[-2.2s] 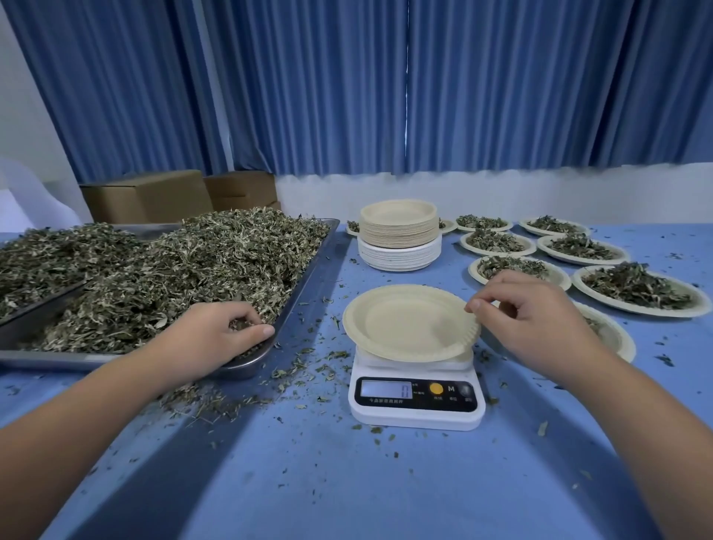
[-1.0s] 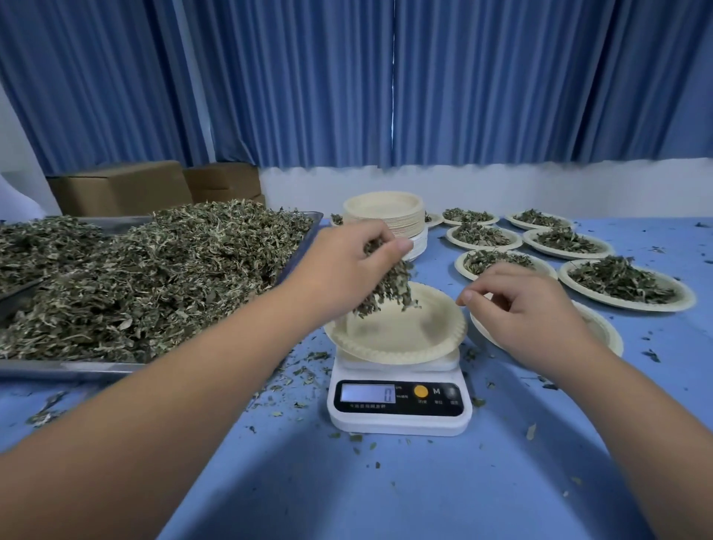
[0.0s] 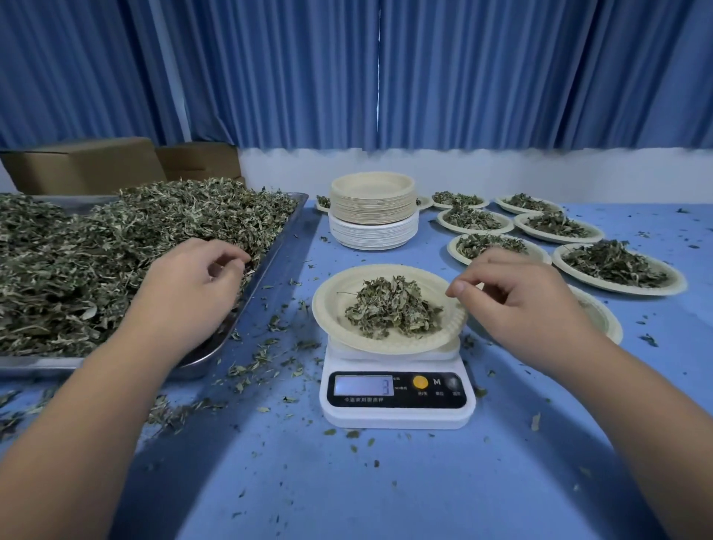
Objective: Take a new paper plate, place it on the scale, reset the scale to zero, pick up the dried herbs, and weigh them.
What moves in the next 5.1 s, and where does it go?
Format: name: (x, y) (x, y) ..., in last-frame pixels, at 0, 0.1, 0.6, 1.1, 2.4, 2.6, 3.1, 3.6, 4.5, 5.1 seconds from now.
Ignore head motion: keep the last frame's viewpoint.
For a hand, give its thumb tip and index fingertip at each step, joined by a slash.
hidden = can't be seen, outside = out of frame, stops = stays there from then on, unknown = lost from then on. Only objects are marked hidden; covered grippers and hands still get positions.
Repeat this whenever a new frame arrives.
small bunch of dried herbs: hidden hidden (214, 311) (212, 302) (362, 224) (366, 281) hidden hidden hidden hidden
small bunch of dried herbs: hidden hidden hidden hidden hidden hidden hidden hidden (220, 287) (215, 272)
left hand: (236, 254)/(252, 255) (225, 267)/(244, 261) (222, 315)/(238, 293) (200, 288)/(219, 282) (353, 205)/(375, 192) (390, 244)/(393, 233) (301, 231)/(318, 234) (255, 277)/(256, 272) (223, 275)/(230, 276) (203, 257)/(216, 255)
right hand: (452, 287)/(446, 300) (455, 287)/(447, 299) (456, 286)/(449, 301) (458, 287)/(449, 301) (461, 282)/(457, 294) (462, 280)/(456, 293) (460, 276)/(454, 290) (471, 278)/(467, 284) (482, 274)/(472, 294) (482, 273)/(474, 293)

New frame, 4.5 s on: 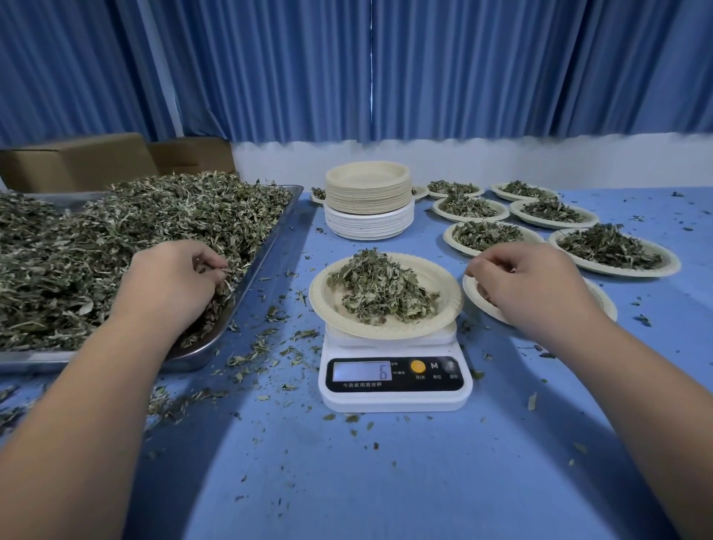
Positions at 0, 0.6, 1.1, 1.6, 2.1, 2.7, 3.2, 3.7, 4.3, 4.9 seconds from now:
beige paper plate: (385, 295) (385, 295) (385, 295) (385, 295) (385, 295) (385, 295) (385, 295) (385, 295) (393, 295) (505, 289)
small bunch of dried herbs: (216, 278) (210, 264) (262, 236) (374, 257) (349, 239) (266, 206) (197, 255) hidden hidden hidden
left hand: (219, 267)/(226, 268) (198, 249)/(211, 247) (258, 220)/(262, 212) (373, 239)/(385, 236) (344, 232)/(354, 223) (252, 204)/(252, 192) (217, 251)/(213, 240) (223, 248)/(229, 236) (326, 264)/(327, 294) (396, 273)/(417, 277)
right hand: (477, 259)/(468, 279) (478, 258)/(470, 277) (480, 253)/(472, 273) (483, 252)/(479, 275) (479, 252)/(479, 276) (479, 253)/(472, 276) (477, 255)/(472, 275) (475, 258)/(470, 279) (463, 275)/(469, 312) (580, 291)/(564, 302)

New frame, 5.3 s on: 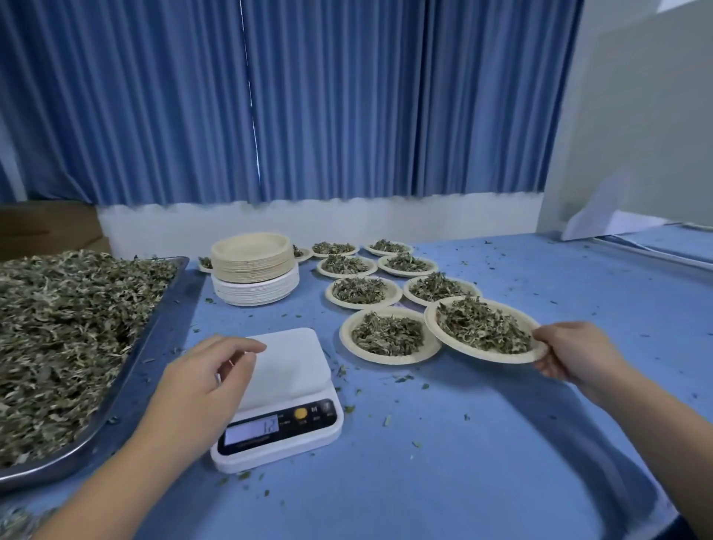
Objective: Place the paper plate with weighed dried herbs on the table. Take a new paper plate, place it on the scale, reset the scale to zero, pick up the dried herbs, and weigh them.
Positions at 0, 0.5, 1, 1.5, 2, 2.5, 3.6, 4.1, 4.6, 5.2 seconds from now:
beige paper plate: (486, 330) (499, 337) (495, 340) (448, 333) stops
beige paper plate: (252, 247) (252, 247) (252, 247) (252, 247) (252, 247) (251, 248) (276, 329) (273, 357) stops
left hand: (250, 356)/(270, 354) (225, 355)/(244, 348) (221, 355)/(240, 351) (196, 360)/(214, 358) (201, 361)/(215, 359) (206, 359)/(215, 358) (180, 354)/(198, 338) (145, 365)/(101, 380) (151, 397)/(102, 421) (133, 371)/(72, 414)
right hand: (539, 339)/(533, 351) (549, 338)/(548, 357) (535, 321)/(540, 339) (326, 288)/(333, 291) (245, 254)/(246, 243) (256, 252)/(253, 262) (306, 355)/(288, 352) (291, 368)/(282, 376) (293, 341)/(298, 361) (306, 330)/(305, 350)

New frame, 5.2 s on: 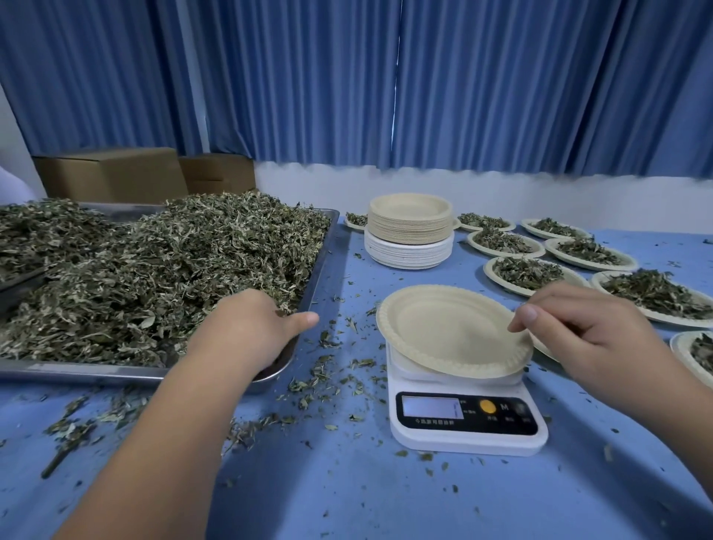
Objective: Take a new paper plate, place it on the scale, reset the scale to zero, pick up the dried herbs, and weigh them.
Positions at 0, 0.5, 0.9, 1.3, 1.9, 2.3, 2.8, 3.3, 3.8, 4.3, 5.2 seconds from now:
handful of dried herbs: (276, 316) (242, 290) (316, 217) (471, 275) (454, 332) stops
small bunch of dried herbs: hidden hidden hidden hidden hidden hidden hidden hidden (256, 334) (254, 304) (434, 273)
left hand: (313, 311)/(266, 338) (268, 264)/(236, 258) (344, 194)/(334, 215) (500, 282)/(474, 276) (388, 261)/(369, 261) (320, 291)/(295, 308) (322, 315)/(290, 327) (282, 342)/(294, 338) (246, 333)/(274, 332) (241, 293)/(262, 289) (429, 266)/(448, 258)
right hand: (526, 311)/(511, 334) (536, 298)/(524, 329) (541, 291)/(534, 322) (539, 292)/(537, 322) (542, 291)/(538, 323) (538, 295)/(533, 327) (540, 291)/(538, 327) (540, 292)/(541, 330) (542, 292)/(543, 328) (544, 290)/(542, 328) (548, 287)/(545, 324)

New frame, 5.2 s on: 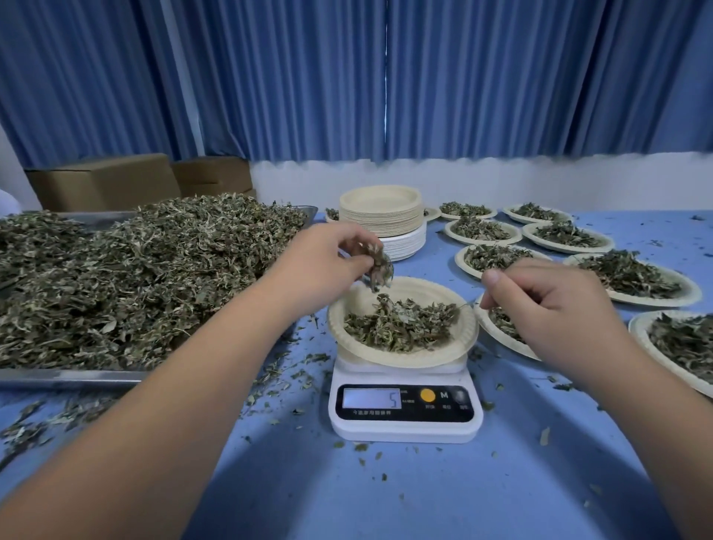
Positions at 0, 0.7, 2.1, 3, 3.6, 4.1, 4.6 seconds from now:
small bunch of dried herbs: hidden hidden (207, 320) (199, 281) (386, 271) hidden hidden
left hand: (372, 258)/(388, 250) (222, 327)/(230, 317) (218, 326)/(220, 318) (214, 276)/(221, 266) (387, 259)/(407, 247) (321, 293)/(336, 297) (304, 375)/(330, 349)
right hand: (484, 274)/(481, 311) (478, 279)/(477, 316) (477, 289)/(504, 323) (476, 288)/(505, 322) (479, 285)/(510, 320) (479, 287)/(511, 320) (478, 289)/(505, 322)

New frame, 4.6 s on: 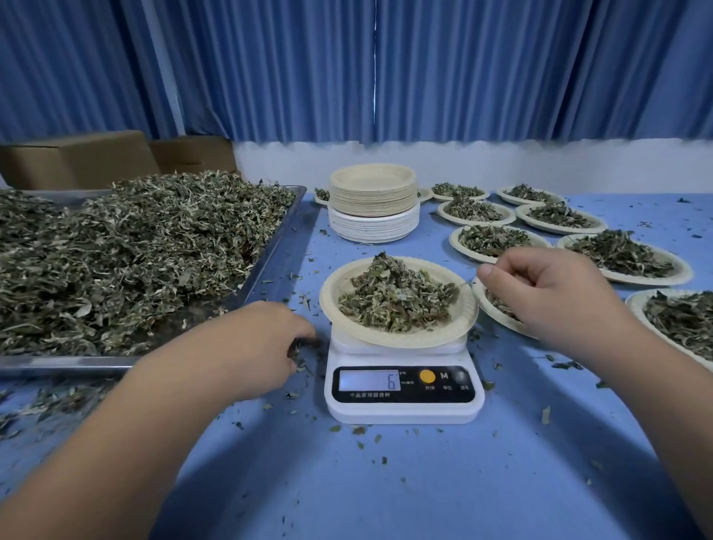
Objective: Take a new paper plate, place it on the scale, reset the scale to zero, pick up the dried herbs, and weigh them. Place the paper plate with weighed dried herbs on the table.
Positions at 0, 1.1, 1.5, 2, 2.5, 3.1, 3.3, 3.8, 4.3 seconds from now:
beige paper plate: (399, 302) (399, 302) (399, 302) (399, 302) (403, 302) (603, 345) outside outside outside
left hand: (297, 358)/(324, 331) (267, 364)/(293, 355) (234, 275)/(258, 269) (246, 245)/(269, 232) (331, 264)/(319, 306) (484, 290)/(480, 344) (658, 355)/(652, 404) outside outside
right hand: (479, 267)/(507, 300) (481, 264)/(509, 299) (481, 264)/(509, 300) (485, 266)/(508, 300) (466, 284)/(465, 307) (692, 343)/(664, 342) outside outside outside

